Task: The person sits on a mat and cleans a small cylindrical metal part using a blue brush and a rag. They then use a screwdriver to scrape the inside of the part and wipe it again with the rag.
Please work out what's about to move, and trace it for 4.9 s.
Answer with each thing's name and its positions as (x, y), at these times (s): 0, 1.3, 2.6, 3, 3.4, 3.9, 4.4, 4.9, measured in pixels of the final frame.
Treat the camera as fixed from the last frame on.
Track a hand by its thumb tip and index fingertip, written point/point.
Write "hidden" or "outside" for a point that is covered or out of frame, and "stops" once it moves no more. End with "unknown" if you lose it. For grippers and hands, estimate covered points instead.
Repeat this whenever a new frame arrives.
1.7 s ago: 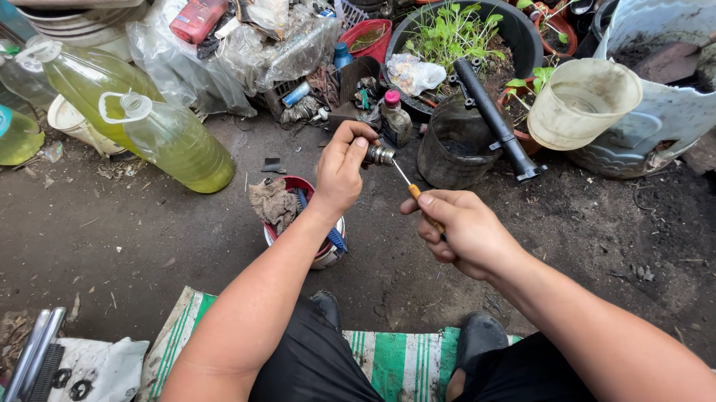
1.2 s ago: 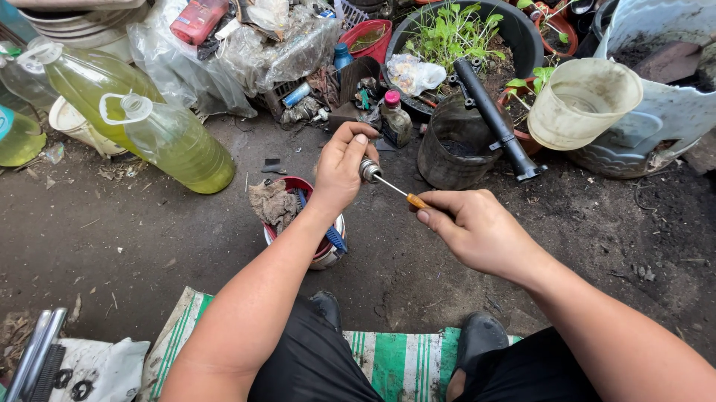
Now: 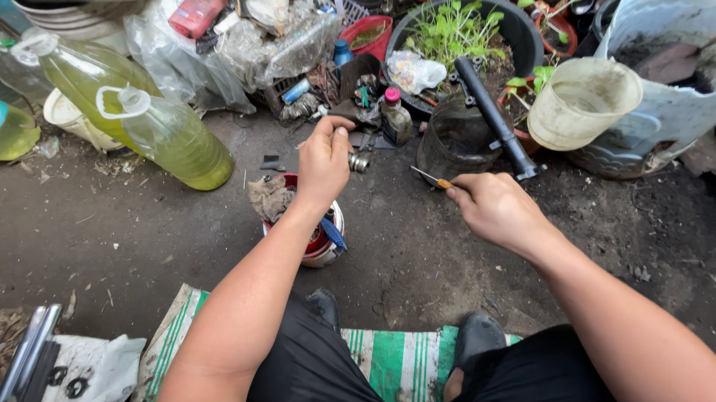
small cylindrical metal part: (357, 163) (379, 161) (349, 149) (338, 161) (350, 166) (360, 173) (372, 180) (375, 171)
orange-handled screwdriver: (441, 183) (425, 185) (463, 199) (449, 190) (452, 195) (429, 192) (417, 194) (418, 198)
left hand: (342, 135)/(356, 133) (367, 133)/(374, 127) (336, 135)/(337, 105) (322, 115)/(346, 120) (332, 124)/(350, 138) (343, 128)/(355, 145) (361, 137)/(371, 159) (369, 133)/(363, 132)
right hand: (454, 191)/(449, 195) (439, 196)/(433, 197) (462, 201)/(462, 203) (460, 197)/(457, 197) (463, 201)/(460, 202) (443, 200)/(431, 200) (428, 204)/(419, 199) (428, 208)/(419, 212)

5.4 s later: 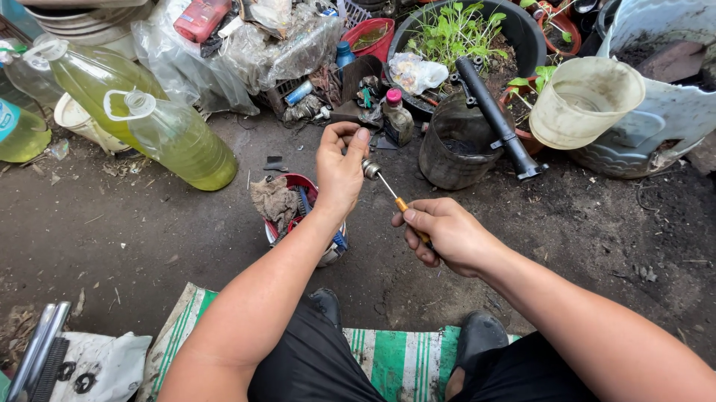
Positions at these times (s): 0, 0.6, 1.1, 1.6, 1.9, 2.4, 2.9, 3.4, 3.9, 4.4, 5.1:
small cylindrical metal part: (369, 169) (360, 163) (357, 165) (366, 173) (371, 186) (376, 189) (360, 175) (362, 168) (375, 182) (375, 187) (367, 176)
orange-handled screwdriver: (402, 204) (402, 210) (419, 194) (412, 192) (412, 201) (420, 203) (444, 187) (427, 191) (420, 194) (425, 202) (437, 193)
left hand: (363, 128)/(357, 127) (347, 124)/(344, 124) (344, 125)/(347, 127) (360, 130)/(365, 134) (376, 140)/(381, 147) (380, 141)/(381, 147) (352, 130)/(357, 139) (357, 136)/(357, 138) (380, 148)/(377, 147) (383, 152)/(379, 149) (366, 146)/(363, 145)
right hand: (408, 214)/(395, 225) (413, 218)/(393, 229) (432, 205)/(418, 198) (427, 203)/(417, 191) (426, 206)/(414, 198) (436, 209)/(424, 200) (455, 196)/(441, 198) (441, 200)/(430, 195) (435, 204)/(425, 194) (443, 211)/(431, 199) (451, 204)/(444, 196)

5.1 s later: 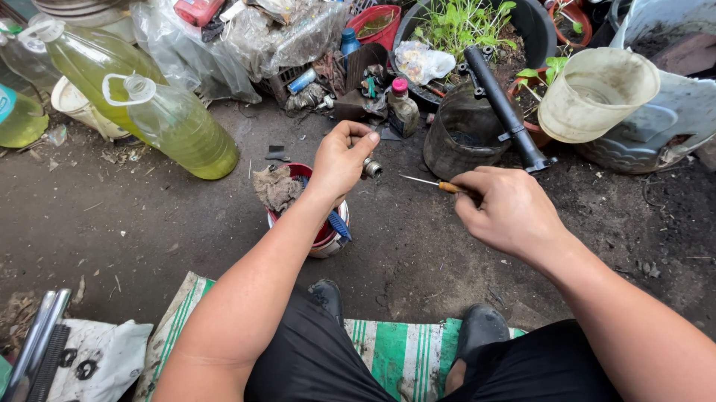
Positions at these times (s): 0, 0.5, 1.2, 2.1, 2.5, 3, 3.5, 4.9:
small cylindrical metal part: (371, 168) (381, 175) (381, 175) (373, 169) (373, 153) (363, 140) (378, 162) (134, 384)
orange-handled screwdriver: (444, 185) (425, 191) (432, 189) (445, 178) (460, 196) (470, 190) (472, 198) (319, 195)
left hand: (371, 136)/(368, 135) (388, 141)/(381, 138) (384, 141)/(378, 140) (380, 140)/(376, 147) (361, 156)/(378, 143) (369, 156)/(361, 137) (383, 160)/(386, 148) (150, 376)/(130, 376)
right hand: (459, 197)/(451, 189) (440, 203)/(432, 190) (450, 205)/(440, 189) (462, 191)/(455, 175) (469, 202)/(471, 208) (477, 193)/(479, 198) (478, 200)/(482, 201) (330, 200)/(327, 193)

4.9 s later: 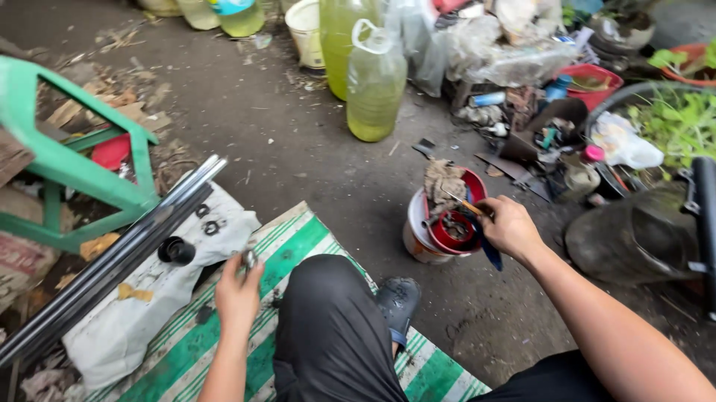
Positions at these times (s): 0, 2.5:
small cylindrical metal part: (247, 262) (347, 199)
pinkish-red plastic bottle: (450, 4) outside
left hand: (262, 264)/(246, 254) (342, 203)/(352, 194)
right hand: (479, 217)/(477, 208) outside

